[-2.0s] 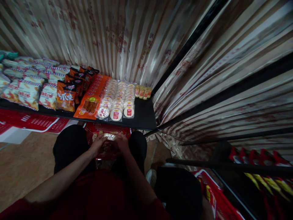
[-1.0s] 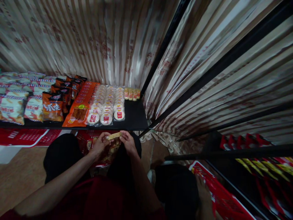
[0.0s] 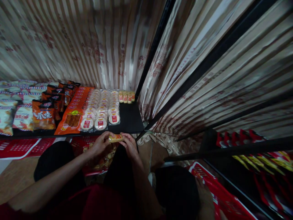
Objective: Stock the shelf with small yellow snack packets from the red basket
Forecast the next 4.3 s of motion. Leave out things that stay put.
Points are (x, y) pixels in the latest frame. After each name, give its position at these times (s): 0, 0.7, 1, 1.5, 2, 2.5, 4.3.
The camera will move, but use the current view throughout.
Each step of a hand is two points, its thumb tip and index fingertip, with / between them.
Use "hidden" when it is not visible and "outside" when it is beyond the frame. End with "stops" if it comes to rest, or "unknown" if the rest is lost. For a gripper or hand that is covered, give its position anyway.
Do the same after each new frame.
small yellow snack packet: (115, 138) (121, 133) (127, 125) (130, 115) (134, 108) (135, 102) (135, 99)
left hand: (112, 142)/(113, 138) (121, 132)/(123, 131) (124, 124)/(126, 120) (129, 114)/(131, 112) (130, 109)/(132, 104) (128, 108)/(130, 103) (132, 108)/(134, 104)
right hand: (124, 137)/(122, 136) (123, 137)/(123, 130) (128, 129)/(129, 123) (131, 120)/(132, 113) (134, 111)/(137, 106) (135, 105)/(136, 102) (136, 105)/(134, 102)

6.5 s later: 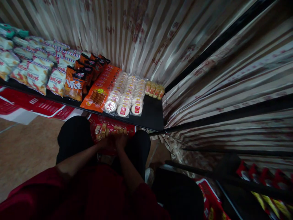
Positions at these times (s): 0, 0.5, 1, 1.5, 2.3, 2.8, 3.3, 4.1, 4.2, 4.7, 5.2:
small yellow snack packet: hidden hidden (113, 134) (114, 134) (120, 134) (126, 133) (136, 133) (146, 124) (147, 124) (153, 114) (154, 105)

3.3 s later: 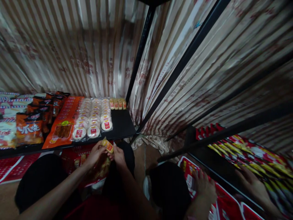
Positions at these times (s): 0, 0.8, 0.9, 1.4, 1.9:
small yellow snack packet: (108, 146) (116, 135) (117, 134) (119, 124) (119, 116)
left hand: (109, 146)/(108, 144) (116, 134)/(115, 133) (117, 134)/(116, 133) (118, 125)/(119, 125) (119, 120)/(120, 120)
right hand: (114, 142)/(109, 151) (117, 140)/(118, 136) (117, 140)/(119, 135) (120, 130)/(120, 125) (120, 121)/(120, 118)

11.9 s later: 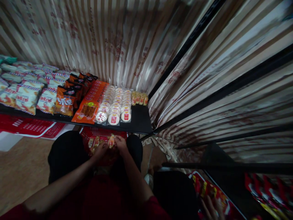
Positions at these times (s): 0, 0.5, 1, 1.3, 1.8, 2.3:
small yellow snack packet: (111, 142) (118, 140) (130, 134) (134, 131) (139, 126) (142, 121)
left hand: (109, 145)/(108, 147) (118, 144)/(117, 144) (130, 138)/(128, 137) (131, 135)/(130, 134) (136, 131)/(136, 130) (138, 124)/(139, 124)
right hand: (113, 136)/(113, 137) (121, 135)/(121, 135) (133, 132)/(132, 129) (135, 131)/(136, 128) (138, 128)/(141, 125) (141, 124)/(145, 120)

